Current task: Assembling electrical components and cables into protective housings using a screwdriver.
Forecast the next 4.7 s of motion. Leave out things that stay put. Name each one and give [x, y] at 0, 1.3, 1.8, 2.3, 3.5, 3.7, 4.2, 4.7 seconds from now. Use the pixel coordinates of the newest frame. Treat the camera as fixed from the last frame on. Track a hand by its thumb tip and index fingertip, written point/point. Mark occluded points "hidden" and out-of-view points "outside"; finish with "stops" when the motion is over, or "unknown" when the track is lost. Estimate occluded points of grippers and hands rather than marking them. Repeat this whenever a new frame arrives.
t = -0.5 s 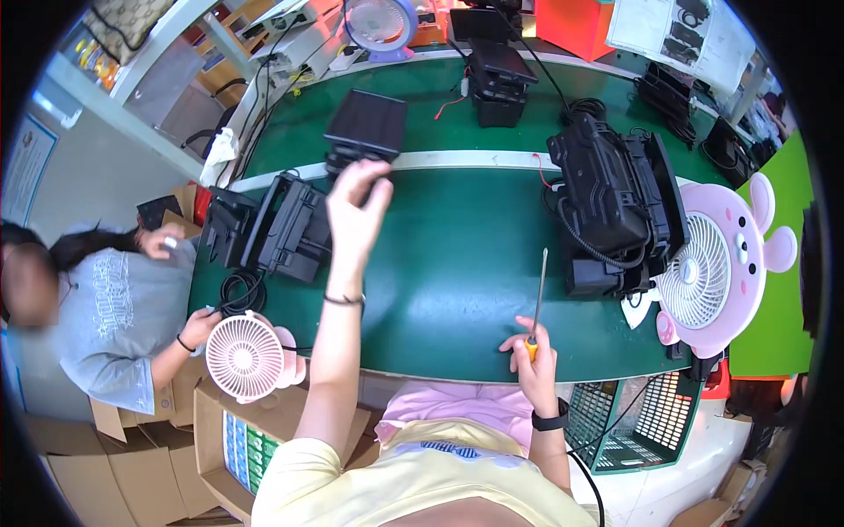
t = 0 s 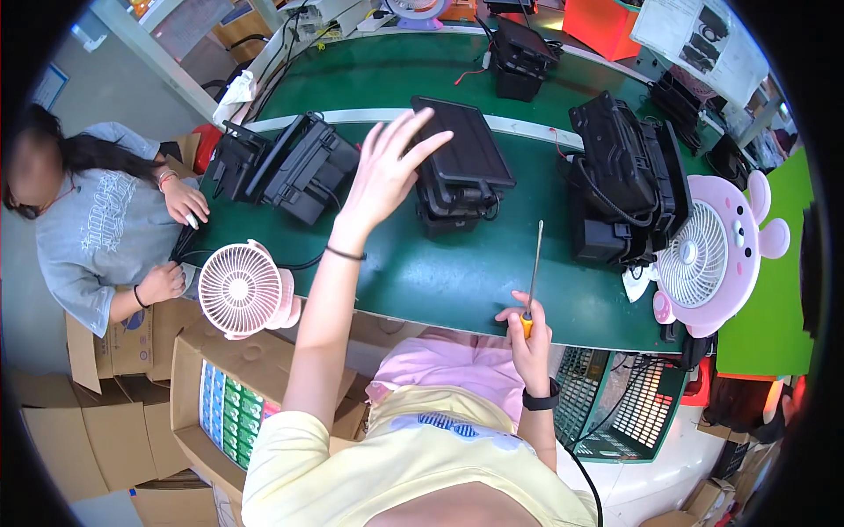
screwdriver with yellow handle: [531, 290] [558, 303] [557, 307] [557, 303] [559, 227] [564, 208] [601, 243] [566, 257]
black plastic housing with hinged lid and panel: [458, 169] [470, 254] [466, 255] [468, 262] [468, 262] [471, 270] [471, 253] [465, 238]
coiled black cable: hidden [468, 280] [320, 235] [359, 247] stops
left hand: [406, 167]/[440, 131] [461, 324]/[467, 266] [312, 253]/[307, 248] [434, 348]/[452, 341] [470, 332]/[504, 312] [473, 339]/[504, 327] [490, 320]/[506, 288] [439, 285]/[426, 261]
right hand: [513, 312]/[515, 292] [517, 320]/[528, 320] [516, 324]/[528, 322] [518, 318]/[531, 316] [530, 262]/[552, 252] [530, 244]/[549, 234] [540, 265]/[566, 269] [527, 276]/[546, 285]

